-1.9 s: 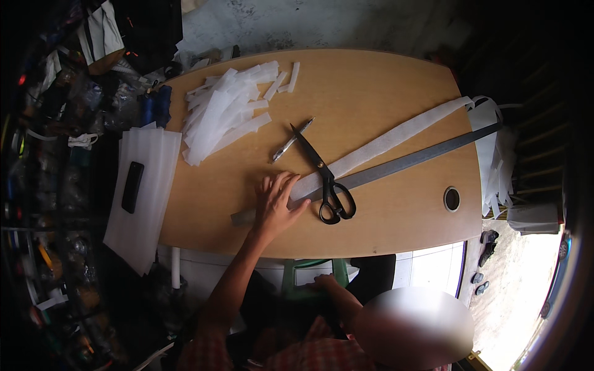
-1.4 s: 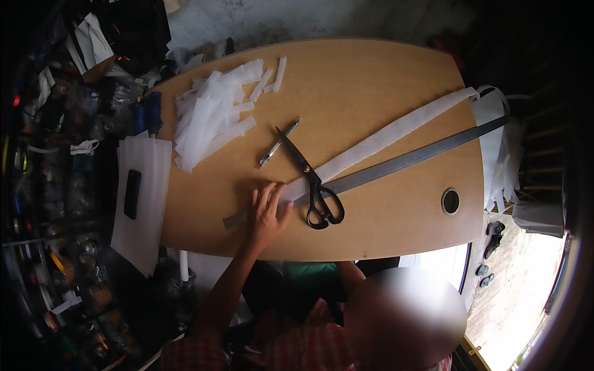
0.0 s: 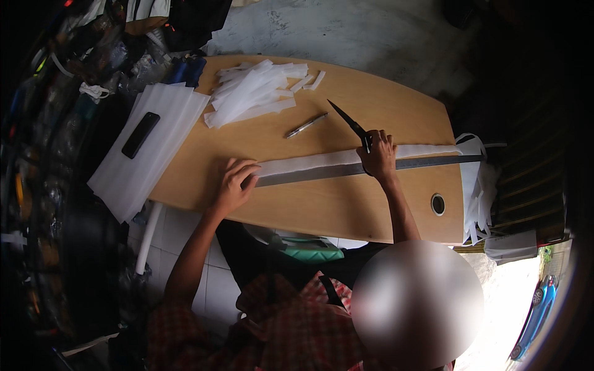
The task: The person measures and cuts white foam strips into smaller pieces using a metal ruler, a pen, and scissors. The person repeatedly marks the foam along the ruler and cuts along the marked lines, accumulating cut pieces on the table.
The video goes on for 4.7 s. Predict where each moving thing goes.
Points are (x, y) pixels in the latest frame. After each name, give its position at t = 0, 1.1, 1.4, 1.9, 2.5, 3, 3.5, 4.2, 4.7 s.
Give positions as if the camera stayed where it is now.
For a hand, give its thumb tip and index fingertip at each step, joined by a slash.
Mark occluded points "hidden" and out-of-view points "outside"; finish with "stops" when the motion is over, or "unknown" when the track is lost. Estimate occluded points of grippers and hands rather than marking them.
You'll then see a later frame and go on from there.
black scissors: (360, 133) (376, 114) (376, 114) (376, 114) (376, 114) (376, 114) (376, 114) (376, 114) (378, 119)
silver pen: (306, 125) (306, 125) (306, 125) (307, 123) (357, 162) (344, 165) (351, 161) (317, 124) (317, 124)
left hand: (253, 175)/(257, 168) (233, 169)/(244, 164) (237, 170)/(248, 165) (238, 173)/(255, 162) (310, 180)/(313, 167) (308, 178)/(313, 167) (308, 179)/(312, 167) (305, 179)/(308, 166) (306, 176)/(308, 161)
right hand: (360, 150)/(369, 136) (307, 168)/(302, 158) (307, 166)/(299, 160) (332, 122)/(325, 116) (331, 151)/(330, 162) (325, 160)/(324, 160) (324, 157)/(326, 159) (361, 123)/(359, 113) (380, 132)/(380, 134)

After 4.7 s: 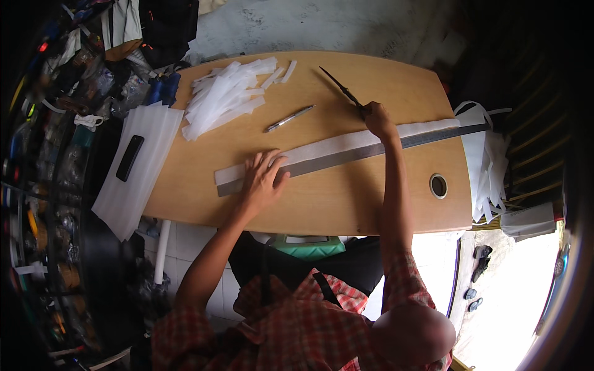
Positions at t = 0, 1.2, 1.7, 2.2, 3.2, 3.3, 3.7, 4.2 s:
black scissors: (354, 100) (326, 223) (326, 222) (337, 212) (336, 95) (338, 90) stops
long white foam strip: (342, 143) (354, 141) (372, 139) (374, 134) (355, 146) (363, 150) (338, 139) (331, 141)
short white foam piece: hidden hidden (268, 184) (224, 84) hidden hidden hidden hidden
left hand: (285, 174)/(285, 159) (301, 167)/(297, 172) (301, 174)/(297, 180) (246, 95)/(245, 87) (273, 161)/(284, 159) (269, 164)/(281, 162) (263, 174)/(270, 169) (259, 179)/(264, 170)
right hand: (363, 113)/(364, 115) (337, 262)/(334, 245) (329, 256)/(333, 248) (354, 251)/(347, 241) (332, 117)/(354, 112) (334, 108)/(353, 101) (344, 101)/(351, 95) (352, 109)/(356, 103)

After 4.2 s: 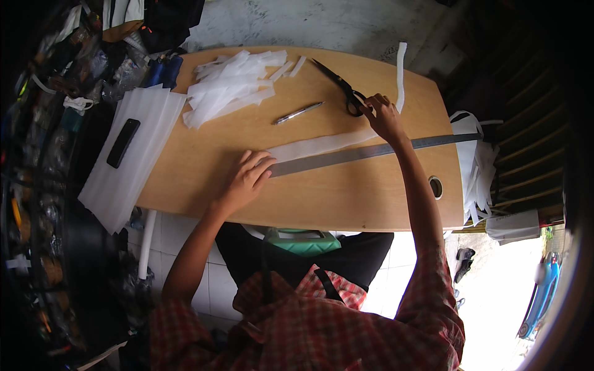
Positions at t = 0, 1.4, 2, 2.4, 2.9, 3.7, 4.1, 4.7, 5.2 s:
black scissors: (345, 88) (345, 88) (345, 88) (345, 88) (345, 88) (345, 88) (345, 88) (346, 90) (374, 134)
silver pen: (298, 113) (298, 113) (299, 109) (350, 155) (337, 155) (338, 143) (286, 110) stops
long white foam strip: (351, 138) (319, 149) (333, 143) stops
left hand: (267, 172)/(273, 162) (261, 164)/(265, 158) (290, 171)/(301, 155) (292, 172)/(304, 156) (291, 173)/(300, 158) (290, 173)/(299, 156) (290, 172)/(297, 157) (290, 171)/(297, 156) (292, 166)/(295, 157)
right hand: (361, 110)/(365, 104) (320, 149)/(318, 144) (319, 111)/(316, 103) (323, 145)/(326, 153) (312, 147)/(317, 152) (315, 124)/(321, 121) (309, 113)/(306, 108) (354, 102)/(355, 101) (380, 168)/(363, 160)

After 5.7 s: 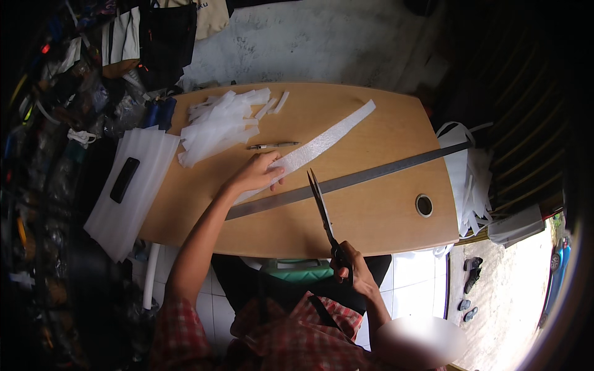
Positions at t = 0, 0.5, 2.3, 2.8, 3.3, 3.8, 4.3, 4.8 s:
black scissors: (329, 230) (318, 237) (365, 180) (339, 123) (330, 119) stops
silver pen: (272, 145) (272, 145) (272, 145) (272, 145) (272, 145) (283, 130) (309, 165) (320, 185)
long white foam strip: (311, 150) (323, 171) (347, 174) (338, 176) (287, 181) (283, 187) (281, 186) (288, 184)
short white foam piece: hidden hidden (226, 115) (209, 116) stops
left hand: (284, 169)/(284, 167) (292, 185)/(288, 189) (241, 124)/(237, 113) (287, 201)/(292, 185) (235, 204)/(242, 194) (223, 205)/(231, 197) (245, 203)/(254, 194) (276, 200)/(284, 190)
right hand: (342, 275)/(336, 260) (330, 278)/(324, 265) (358, 206)/(373, 209) (345, 140)/(353, 131) (320, 135)/(315, 129) (282, 143)/(286, 141) (299, 160)/(296, 167) (301, 172)/(306, 184)

